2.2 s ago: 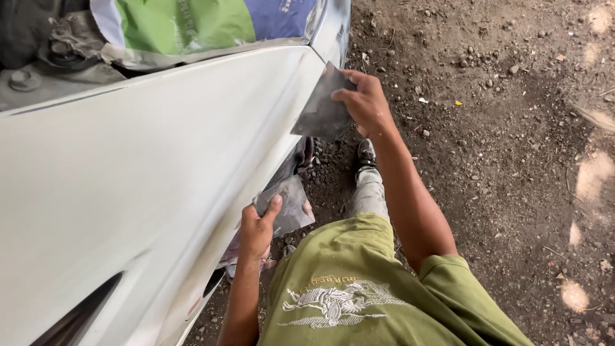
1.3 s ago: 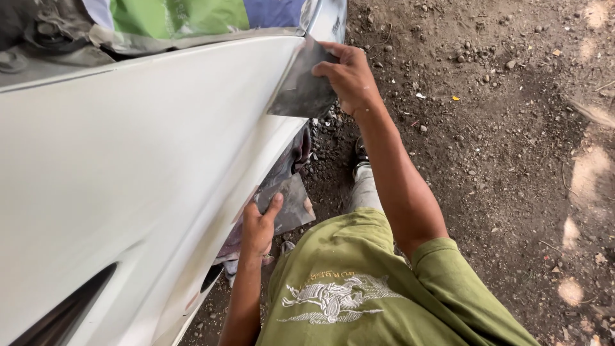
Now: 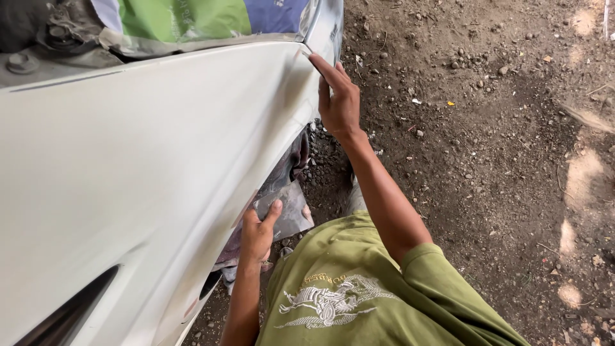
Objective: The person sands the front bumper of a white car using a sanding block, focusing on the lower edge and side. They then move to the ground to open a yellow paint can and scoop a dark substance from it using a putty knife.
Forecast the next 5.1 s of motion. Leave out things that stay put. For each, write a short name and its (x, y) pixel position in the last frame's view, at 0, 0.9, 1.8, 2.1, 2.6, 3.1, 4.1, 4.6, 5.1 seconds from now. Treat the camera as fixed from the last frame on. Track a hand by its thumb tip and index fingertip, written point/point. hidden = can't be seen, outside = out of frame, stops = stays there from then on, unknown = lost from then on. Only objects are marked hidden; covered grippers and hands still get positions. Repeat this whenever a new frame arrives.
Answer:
dark metal putty spreader: (318, 85) (311, 74) (306, 73) (310, 69) (310, 76) (304, 79) (297, 81) (344, 104) (346, 212)
light gray metal putty spreader: (286, 210) (278, 213) (279, 217) (278, 218) (278, 217) (278, 218) (284, 214) (285, 218) (309, 198)
left hand: (278, 203)/(281, 202) (273, 206)/(276, 208) (274, 208)/(274, 205) (273, 208)/(274, 204) (274, 208)/(275, 215) (273, 209)/(276, 215) (276, 207)/(281, 211) (279, 208)/(284, 209) (297, 189)/(303, 188)
right hand: (322, 73)/(313, 54) (310, 74)/(303, 54) (301, 85)/(298, 58) (307, 75)/(303, 51) (310, 81)/(303, 60) (303, 89)/(295, 66) (304, 59)/(303, 51) (360, 86)/(356, 73) (348, 225)/(338, 201)

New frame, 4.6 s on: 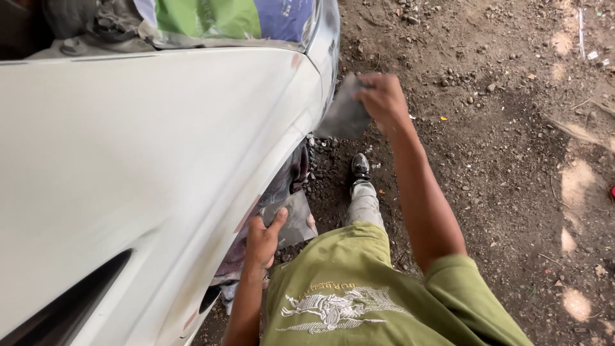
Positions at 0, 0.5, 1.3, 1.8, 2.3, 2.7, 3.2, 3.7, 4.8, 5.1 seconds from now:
dark metal putty spreader: (344, 111) (350, 209) (419, 111) (466, 114) (535, 136) (537, 85) (562, 2) outside (518, 36) (521, 31)
light gray metal putty spreader: (289, 220) (313, 198) (389, 85) (453, 91) (509, 93) (533, 63) outside outside (517, 64) (484, 68)
left hand: (284, 210)/(288, 212) (302, 188)/(308, 189) (389, 88)/(383, 75) (443, 95)/(437, 73) (534, 85)/(487, 58) (548, 50)/(495, 26) outside outside (517, 65)/(478, 53) (471, 83)/(453, 90)
right hand: (359, 94)/(354, 82) (352, 222)/(342, 197) (427, 116)/(427, 97) (465, 115)/(458, 105) (524, 140)/(507, 117) (522, 81)/(502, 64) outside (569, 7)/outside (510, 39)/(506, 36) (528, 40)/(508, 34)

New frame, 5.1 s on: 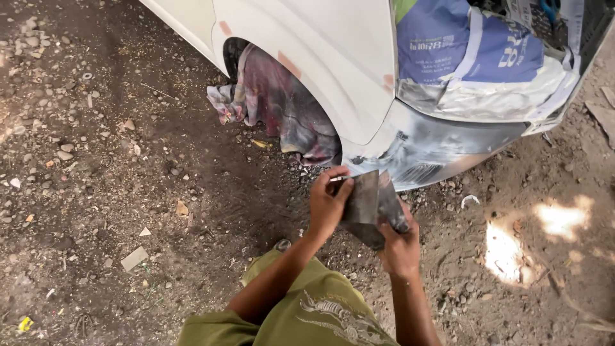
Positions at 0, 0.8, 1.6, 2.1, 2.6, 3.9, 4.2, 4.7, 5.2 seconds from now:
dark metal putty spreader: (384, 213) (369, 210) (414, 245) (456, 276) (462, 282) (419, 220) (393, 213) (386, 185) (435, 172)
light gray metal putty spreader: (361, 199) (360, 200) (398, 233) (468, 236) (472, 213) (416, 214) (375, 201) (376, 175) (421, 169)
left hand: (351, 185)/(347, 171) (350, 190)/(361, 175) (390, 208)/(413, 205) (466, 238)/(474, 211) (487, 232)/(481, 197) (436, 219)/(422, 201) (384, 174)/(386, 165) (281, 189)/(284, 198) (332, 64)/(313, 62)
right hand: (378, 222)/(383, 200) (369, 215)/(364, 195) (410, 250)/(415, 233) (451, 267)/(459, 260) (470, 275)/(468, 276) (411, 224)/(413, 211) (393, 207)/(397, 197) (386, 181)/(388, 175) (439, 172)/(434, 160)

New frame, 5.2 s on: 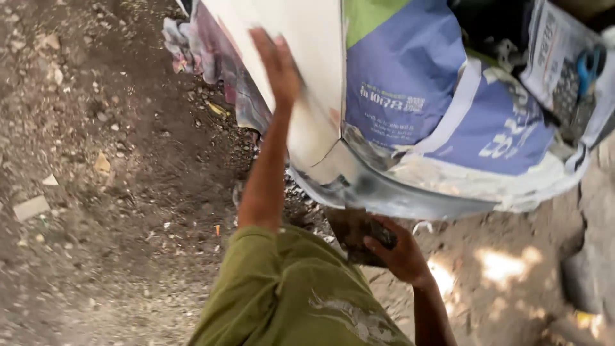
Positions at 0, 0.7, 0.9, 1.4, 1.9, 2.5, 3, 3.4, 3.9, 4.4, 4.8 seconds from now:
dark metal putty spreader: (363, 239) (401, 248) (401, 249) (397, 245) (388, 242) (391, 246) (392, 250) (392, 251) (395, 253) (392, 254) (381, 262)
light gray metal putty spreader: (350, 229) (386, 238) (385, 239) (382, 235) (374, 233) (377, 238) (378, 241) (379, 243) (382, 245) (380, 245) (372, 250)
left hand: (279, 52)/(258, 40) (341, 153)/(314, 137) (329, 170)/(310, 160) (329, 171)/(315, 159) (314, 156)/(308, 158) (318, 162)/(308, 162) (310, 128)/(293, 118) (317, 161)/(304, 157) (313, 163)/(305, 162) (319, 167)/(309, 163) (292, 157)/(287, 138)
right hand: (367, 242)/(370, 221) (403, 248)/(400, 228) (403, 248)/(400, 227) (400, 245)/(397, 224) (392, 244)/(391, 224) (393, 247)/(391, 228) (394, 251)/(391, 230) (395, 252)/(393, 232) (398, 255)/(396, 236) (395, 257)/(393, 237) (383, 266)/(389, 244)

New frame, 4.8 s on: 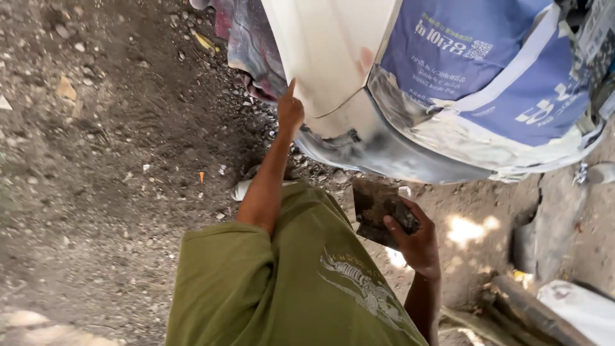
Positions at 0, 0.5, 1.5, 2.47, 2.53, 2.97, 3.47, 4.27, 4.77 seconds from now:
dark metal putty spreader: (383, 215) (359, 231) (427, 267) (537, 250) (554, 245) outside outside outside outside
light gray metal putty spreader: (375, 203) (351, 215) (421, 255) (543, 242) (559, 237) outside outside outside outside
left hand: (292, 100)/(289, 77) (316, 122)/(311, 92) (306, 120)/(295, 97) (544, 230)/(528, 231) (557, 224)/(543, 227) outside outside outside outside
right hand: (386, 219)/(393, 199) (361, 233)/(368, 215) (430, 272)/(435, 254) (550, 260)/(558, 249) (566, 251)/(576, 241) outside outside outside outside

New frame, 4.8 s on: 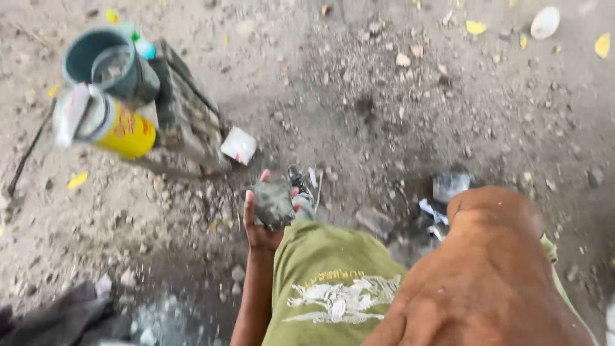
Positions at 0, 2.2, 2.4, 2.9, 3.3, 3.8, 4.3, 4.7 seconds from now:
dark metal putty spreader: (272, 209) outside outside outside outside outside outside outside
light gray metal putty spreader: (270, 203) outside outside outside (135, 16) (128, 4) outside (154, 25)
left hand: (246, 195)/(267, 173) outside outside outside/(140, 0) outside/(114, 35) outside outside (141, 9)/(128, 53)
right hand: (383, 207)/(370, 213) (311, 8)/(300, 18) outside/(220, 4) outside outside outside outside outside

